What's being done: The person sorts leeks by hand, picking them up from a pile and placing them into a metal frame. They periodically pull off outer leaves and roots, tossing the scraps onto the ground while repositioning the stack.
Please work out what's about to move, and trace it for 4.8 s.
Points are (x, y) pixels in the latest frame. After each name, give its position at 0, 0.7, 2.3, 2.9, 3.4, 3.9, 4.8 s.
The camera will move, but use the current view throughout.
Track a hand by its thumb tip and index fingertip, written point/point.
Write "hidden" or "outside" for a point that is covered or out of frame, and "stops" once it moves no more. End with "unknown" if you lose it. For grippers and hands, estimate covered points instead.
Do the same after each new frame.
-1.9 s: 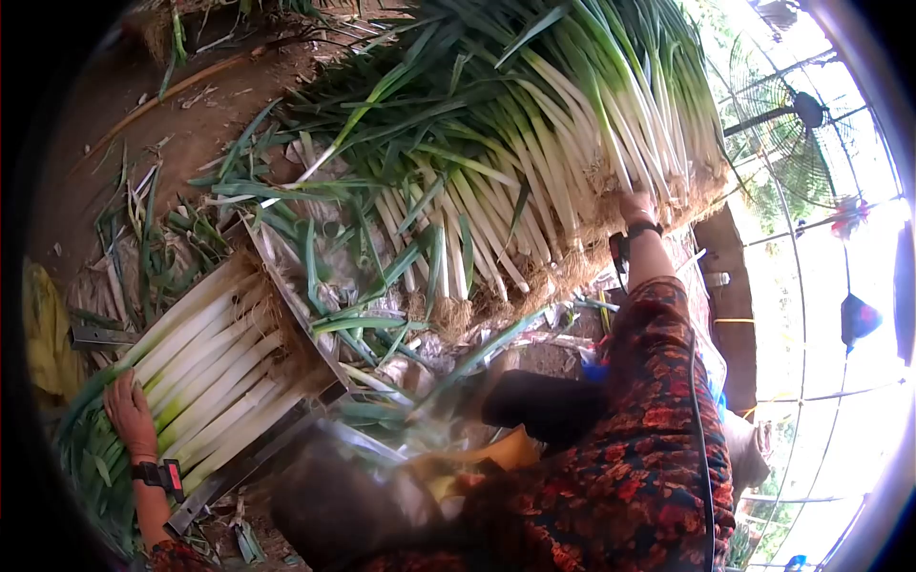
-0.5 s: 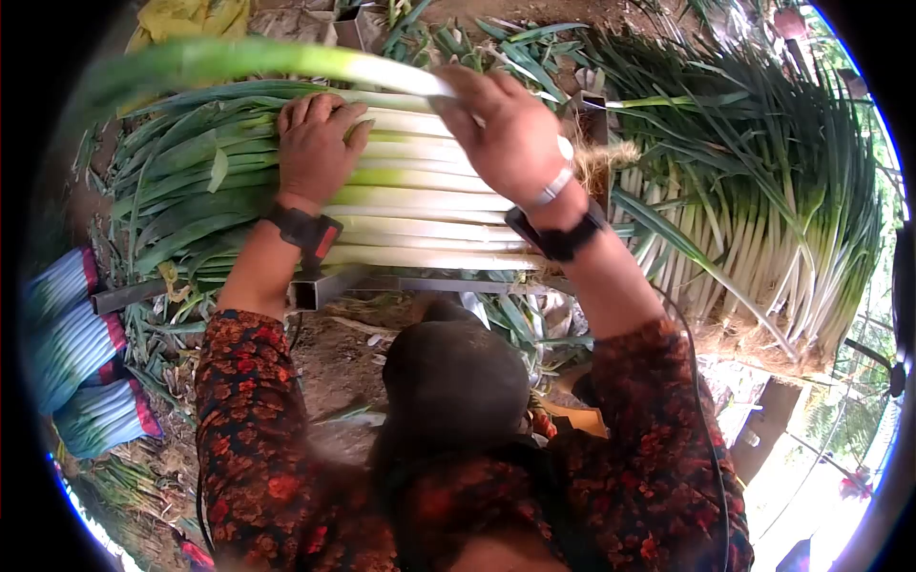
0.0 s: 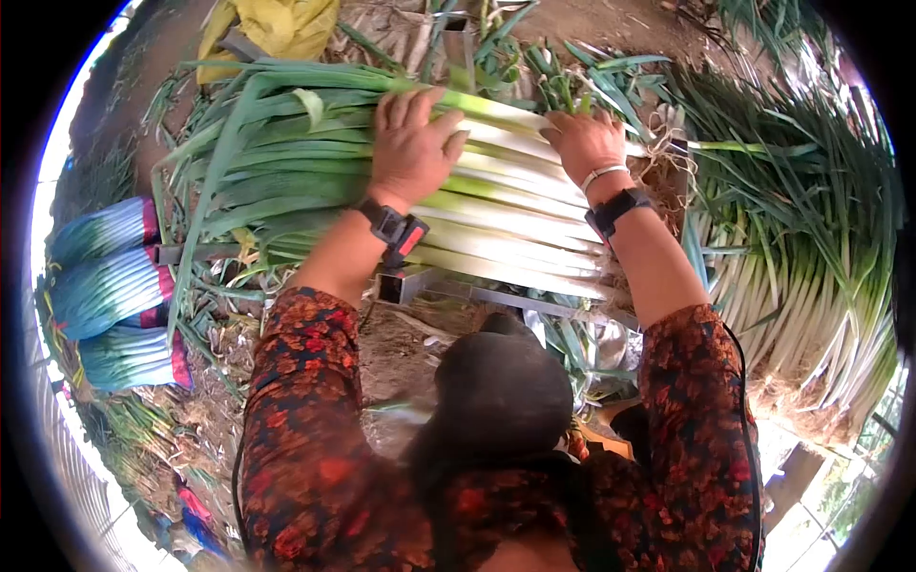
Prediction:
long leek with roots: (451, 100) (467, 118) (467, 118) (467, 118) (467, 118) hidden hidden
thick leek with green leaves: hidden hidden (656, 250) (641, 257) (676, 253) (471, 84) (482, 140)
left hand: (460, 134)/(459, 115) (449, 113)/(446, 101) (442, 119)/(440, 98) (445, 119)/(444, 98) (450, 117)/(450, 94) (439, 131)/(435, 101) (467, 116)/(460, 89)
right hand: (546, 132)/(553, 117) (543, 170)/(559, 139) (647, 311)/(643, 310) (615, 317)/(623, 315) (669, 310)/(661, 312) (556, 200)/(560, 162) (660, 285)/(666, 282)

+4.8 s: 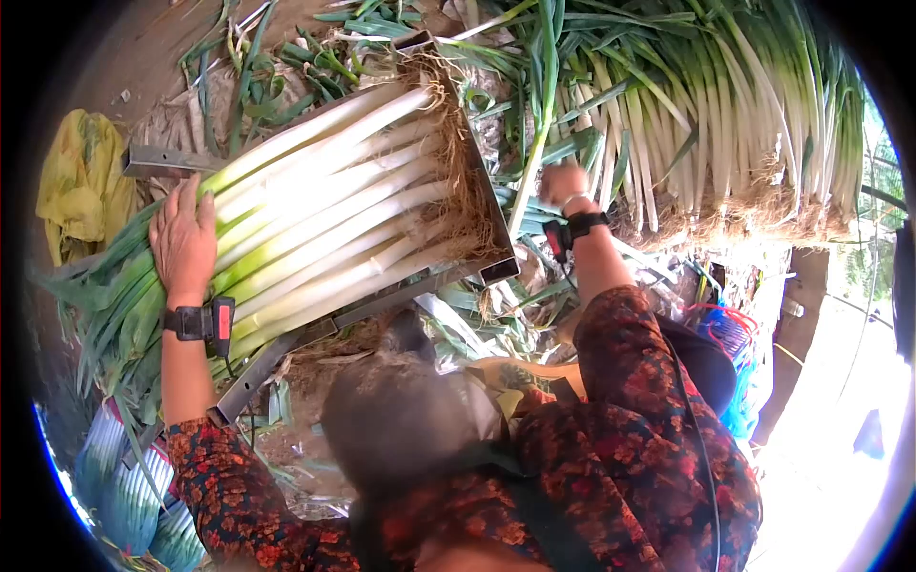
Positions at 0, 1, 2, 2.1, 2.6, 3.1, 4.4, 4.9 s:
slender leek with green leaves: (541, 136) (243, 44) (190, 170) (185, 176) (178, 191) (176, 185) (199, 186) (199, 186)
left hand: (205, 197)/(191, 177) (204, 216)/(192, 202) (203, 214)/(159, 190) (200, 215)/(158, 190) (141, 233)/(136, 206) (141, 223)/(132, 199) (173, 191)/(176, 182) (138, 201)/(135, 211)
right hand: (535, 183)/(541, 175) (265, 170)/(249, 103) (294, 131)/(291, 112) (292, 132)/(289, 116) (293, 138)/(290, 116) (293, 136)/(292, 115) (295, 135)/(299, 117) (298, 135)/(303, 115)

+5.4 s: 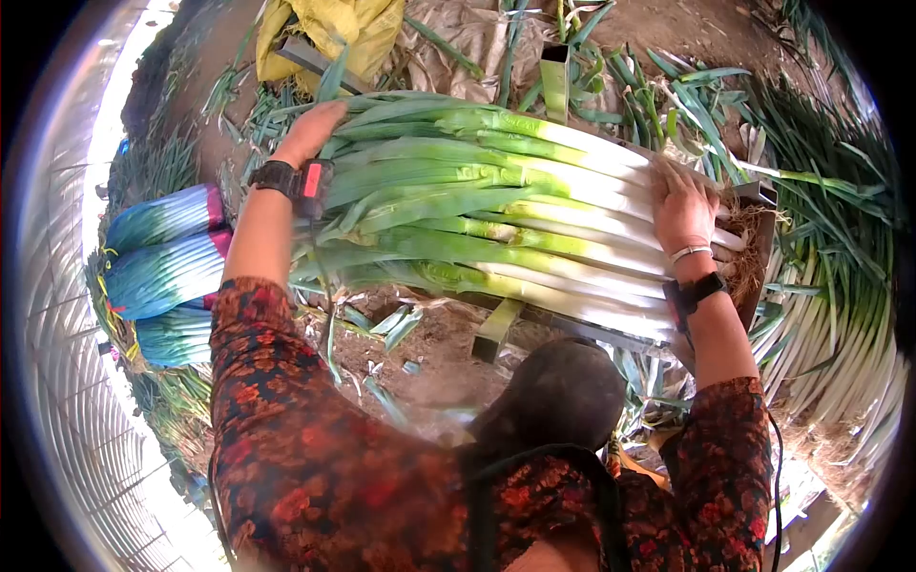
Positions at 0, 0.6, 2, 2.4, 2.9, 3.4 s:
left hand: (354, 109)/(350, 108) (426, 116)/(415, 84) (434, 198)/(429, 177) (631, 253)/(627, 219) (299, 145)/(301, 136) (343, 180)/(342, 176)

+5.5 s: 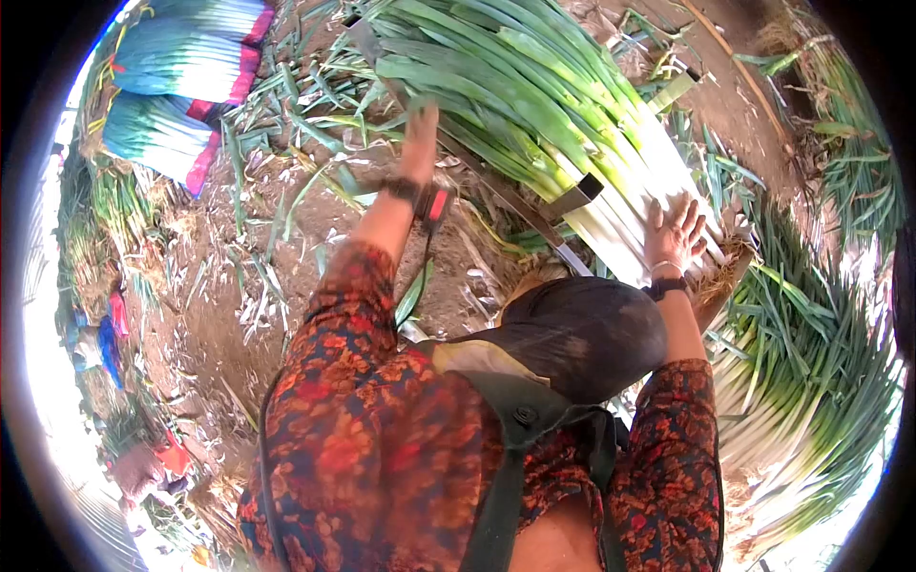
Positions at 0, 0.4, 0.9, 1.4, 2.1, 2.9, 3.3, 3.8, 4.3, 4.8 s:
leek with blue-green leaves: hidden hidden hidden hidden hidden (644, 391) (644, 391) (644, 388) (679, 386) (741, 344)
left hand: (436, 124)/(433, 100) (466, 59)/(442, 49) (488, 114)/(479, 96) (532, 175)/(534, 166) (413, 269)/(408, 263) (456, 74)/(442, 70) (759, 198)/(746, 160) (722, 391)/(724, 385) (748, 372)/(747, 361) (760, 356)/(754, 355)

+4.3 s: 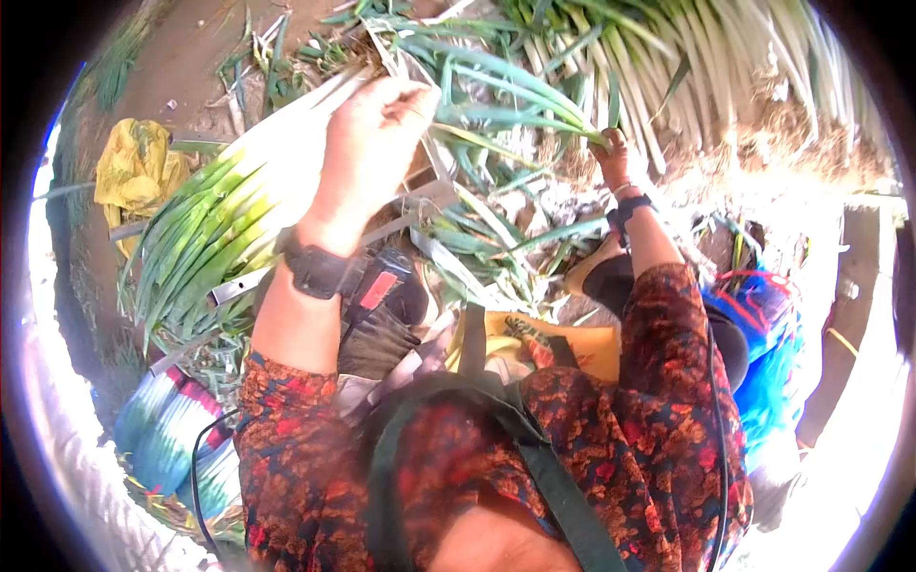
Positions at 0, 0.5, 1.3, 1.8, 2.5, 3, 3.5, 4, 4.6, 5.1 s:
leek with blue-green leaves: (594, 136) (436, 84) (167, 270) (255, 264) hidden hidden hidden hidden hidden hidden
handful of loose leek leaves: hidden hidden hidden hidden (431, 241) (495, 201) (487, 155) (460, 160) (507, 182) (445, 37)
left hand: (435, 100)/(430, 95) (404, 79)/(421, 80) (143, 297)/(152, 283) (232, 282)/(242, 277) (197, 294)/(206, 292) (342, 114)/(349, 112) (349, 97)/(360, 96) (347, 104)/(362, 99) (339, 104)/(348, 102) (369, 73)/(376, 76)
right hand: (590, 146)/(603, 134) (452, 136)/(458, 90) (327, 213)/(318, 190) (367, 186)/(378, 180) (445, 294)/(443, 279) (513, 225)/(515, 223) (500, 184)/(508, 183) (469, 199)/(477, 190) (537, 216)/(545, 208) (450, 40)/(466, 33)

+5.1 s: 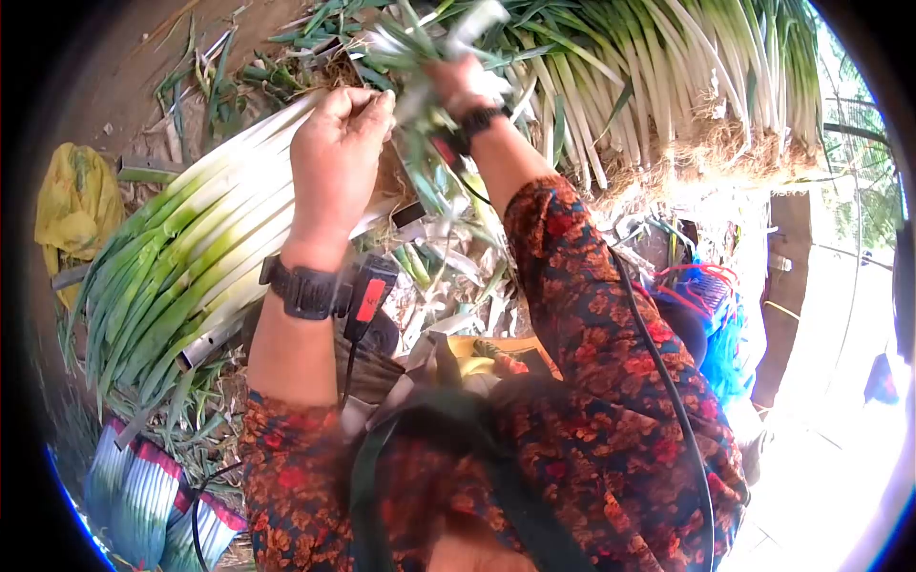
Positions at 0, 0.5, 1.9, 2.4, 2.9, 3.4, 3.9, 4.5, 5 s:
pair of leeks: hidden (580, 102) (526, 251) (512, 279) (498, 253) (536, 275) (521, 257) (88, 354) (167, 265)
torn leek leaf piece: hidden hidden hidden hidden (388, 13) (554, 84) (729, 244) hidden hidden
left hand: (385, 100)/(387, 103) (398, 124)/(402, 125) (539, 218)/(545, 230) (523, 239)/(527, 240) (501, 233)/(520, 234) (550, 284)/(557, 269) (527, 242)/(540, 235) unknown
right hand: (421, 66)/(436, 59) (584, 140)/(596, 140) (584, 410)/(549, 405) (528, 438)/(534, 407) (589, 430)/(580, 405) (573, 121)/(564, 117) (699, 286)/(709, 266) (329, 334)/(302, 285) (300, 155)/(296, 143)

